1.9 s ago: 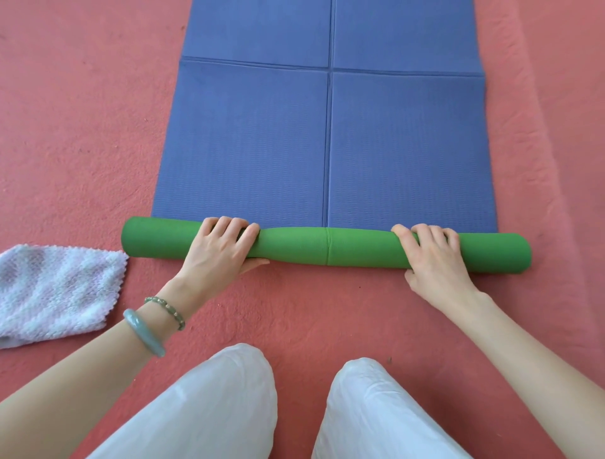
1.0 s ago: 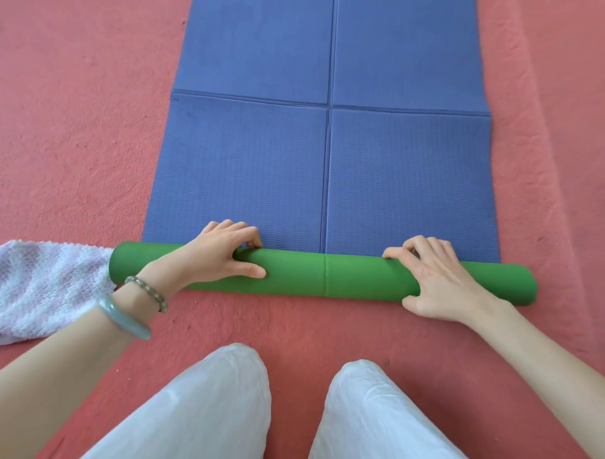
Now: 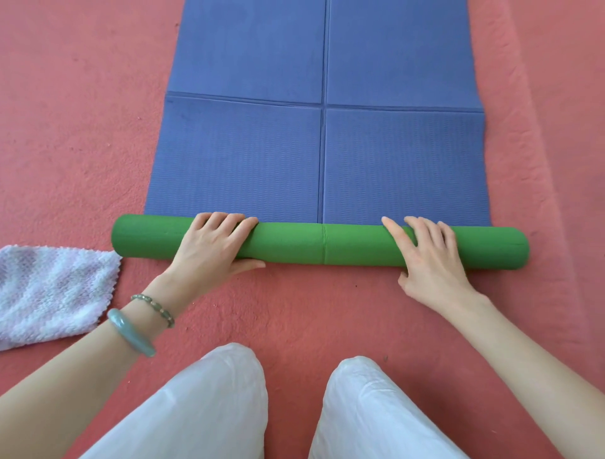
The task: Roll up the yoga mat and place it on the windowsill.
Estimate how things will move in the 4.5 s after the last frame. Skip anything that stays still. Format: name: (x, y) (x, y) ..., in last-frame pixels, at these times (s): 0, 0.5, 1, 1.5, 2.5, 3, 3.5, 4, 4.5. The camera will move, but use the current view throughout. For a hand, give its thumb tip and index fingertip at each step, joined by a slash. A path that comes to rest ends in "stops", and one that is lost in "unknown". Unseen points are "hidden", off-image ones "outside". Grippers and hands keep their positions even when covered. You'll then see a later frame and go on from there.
blue and green yoga mat: (322, 148) (323, 142) (320, 163) (321, 156) (319, 143) (320, 140) (318, 165) (318, 159) (319, 146)
left hand: (266, 258)/(250, 219) (263, 256)/(246, 214) (260, 302)/(238, 263) (260, 291)/(249, 249) (257, 266)/(265, 217) (238, 265)/(251, 218) (240, 302)/(255, 254) (245, 299)/(253, 233) (249, 265)/(263, 214)
right hand: (412, 277)/(391, 219) (410, 253)/(393, 213) (404, 296)/(382, 254) (411, 311)/(395, 254) (401, 275)/(384, 224) (392, 257)/(375, 214) (389, 301)/(369, 243) (389, 288)/(368, 236) (397, 279)/(383, 215)

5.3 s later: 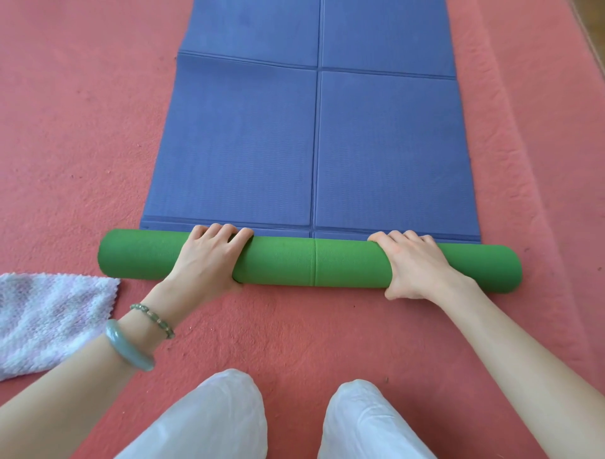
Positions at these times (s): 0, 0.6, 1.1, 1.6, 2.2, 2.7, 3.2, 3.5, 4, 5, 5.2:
blue and green yoga mat: (315, 160) (316, 179) (316, 167) (317, 154) (318, 138) (320, 111) (320, 104) (319, 104) (320, 112) (319, 128) (319, 120)
left hand: (232, 296)/(241, 243) (242, 318)/(256, 266) (247, 307)/(249, 242) (244, 271)/(260, 216) (238, 258)/(259, 211) (244, 243)/(264, 204) (249, 252)/(260, 187) (243, 235)/(260, 182) (249, 231)/(267, 184) (238, 264)/(257, 202) (248, 242)/(268, 190)
right hand: (386, 287)/(368, 233) (394, 338)/(377, 269) (386, 299)/(366, 246) (393, 283)/(377, 223) (383, 264)/(365, 210) (384, 242)/(369, 186) (379, 240)/(365, 186) (391, 244)/(377, 182) (393, 233)/(379, 179) (392, 251)/(379, 187) (397, 262)/(383, 193)

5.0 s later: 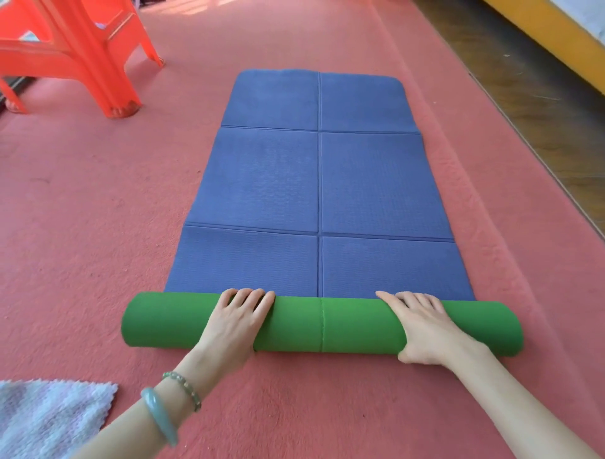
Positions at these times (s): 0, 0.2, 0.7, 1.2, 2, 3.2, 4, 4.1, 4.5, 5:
blue and green yoga mat: (320, 234) (320, 227) (320, 224) (321, 213) (322, 236) (326, 243) (325, 233) (325, 231) (324, 224) (325, 220)
left hand: (241, 366)/(263, 300) (253, 343)/(274, 288) (240, 362)/(260, 287) (249, 317)/(274, 264) (236, 357)/(257, 300) (254, 366)/(280, 297) (258, 354)/(274, 282) (256, 347)/(274, 281) (267, 320)/(283, 264) (255, 325)/(274, 263)
right hand: (397, 350)/(378, 285) (403, 362)/(382, 290) (396, 349)/(381, 288) (399, 335)/(384, 272) (415, 374)/(393, 307) (391, 359)/(375, 283) (384, 339)/(364, 274) (384, 334)/(366, 267) (392, 351)/(372, 274) (377, 321)/(368, 252)

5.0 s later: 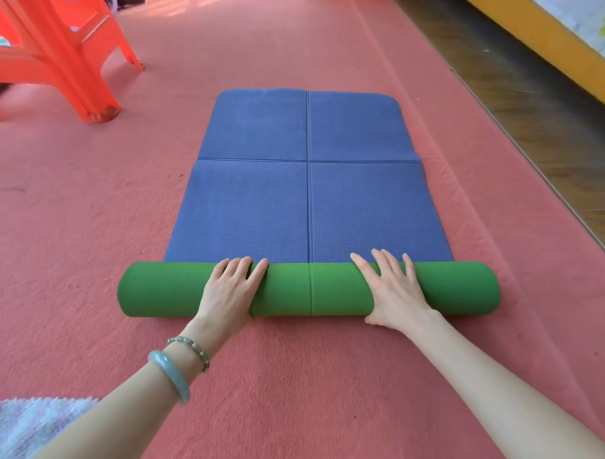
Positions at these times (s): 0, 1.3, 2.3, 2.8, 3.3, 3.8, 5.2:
blue and green yoga mat: (309, 220) (311, 242) (314, 243) (313, 232) (311, 226) (316, 258) (314, 236)
left hand: (242, 330)/(259, 265) (232, 363)/(254, 296) (252, 383)/(263, 291) (259, 332)/(274, 266) (246, 333)/(261, 262) (236, 378)/(259, 306) (262, 326)/(272, 261)
right hand: (366, 319)/(354, 250) (377, 339)/(360, 279) (368, 344)/(345, 276) (383, 352)/(358, 272) (369, 312)/(350, 250) (380, 359)/(353, 288) (376, 327)/(360, 256)

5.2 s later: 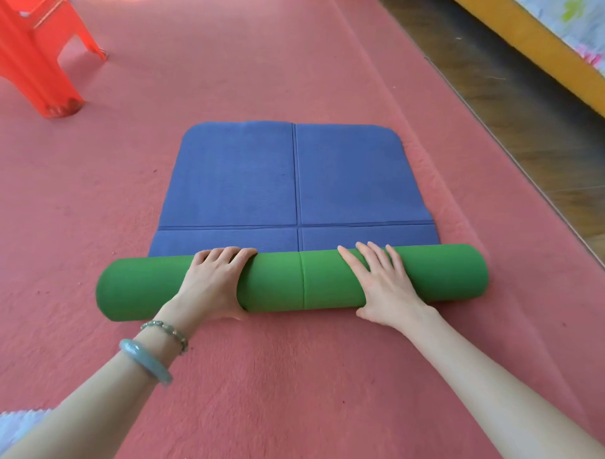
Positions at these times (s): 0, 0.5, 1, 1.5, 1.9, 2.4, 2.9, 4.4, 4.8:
blue and green yoga mat: (295, 227) (296, 221) (295, 253) (297, 251) (296, 243) (295, 233) (295, 229) (295, 257) (294, 249)
left hand: (247, 321)/(254, 255) (233, 333)/(247, 249) (216, 368)/(241, 287) (230, 342)/(253, 276) (246, 359)/(250, 271) (245, 310)/(260, 245) (221, 303)/(244, 242) (231, 358)/(238, 271) (231, 312)/(246, 248)
right hand: (361, 314)/(342, 245) (354, 294)/(337, 232) (361, 339)/(337, 270) (358, 353)/(337, 274) (344, 317)/(324, 250) (359, 304)/(334, 237) (354, 288)/(330, 230) (353, 317)/(328, 249) (347, 306)/(331, 233)

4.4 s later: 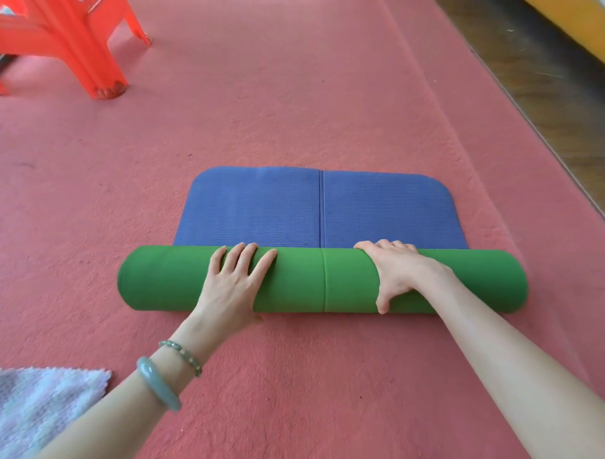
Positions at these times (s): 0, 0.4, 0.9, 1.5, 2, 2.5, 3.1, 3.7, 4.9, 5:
blue and green yoga mat: (322, 249) (322, 241) (322, 238) (325, 293) (326, 285) (325, 270) (328, 259) (328, 252) (324, 284) (326, 280)
left hand: (253, 341)/(266, 258) (256, 297)/(275, 236) (259, 309)/(270, 238) (255, 373)/(271, 289) (254, 361)/(267, 277) (266, 314)/(282, 244) (261, 305)/(273, 234) (257, 302)/(273, 229) (260, 356)/(275, 260) (260, 346)/(274, 253)
right hand: (378, 314)/(356, 243) (372, 303)/(361, 227) (377, 289)/(360, 228) (383, 359)/(359, 278) (384, 341)/(358, 267) (373, 312)/(363, 242) (365, 303)/(355, 229) (378, 312)/(365, 241) (375, 312)/(347, 243) (374, 305)/(353, 235)

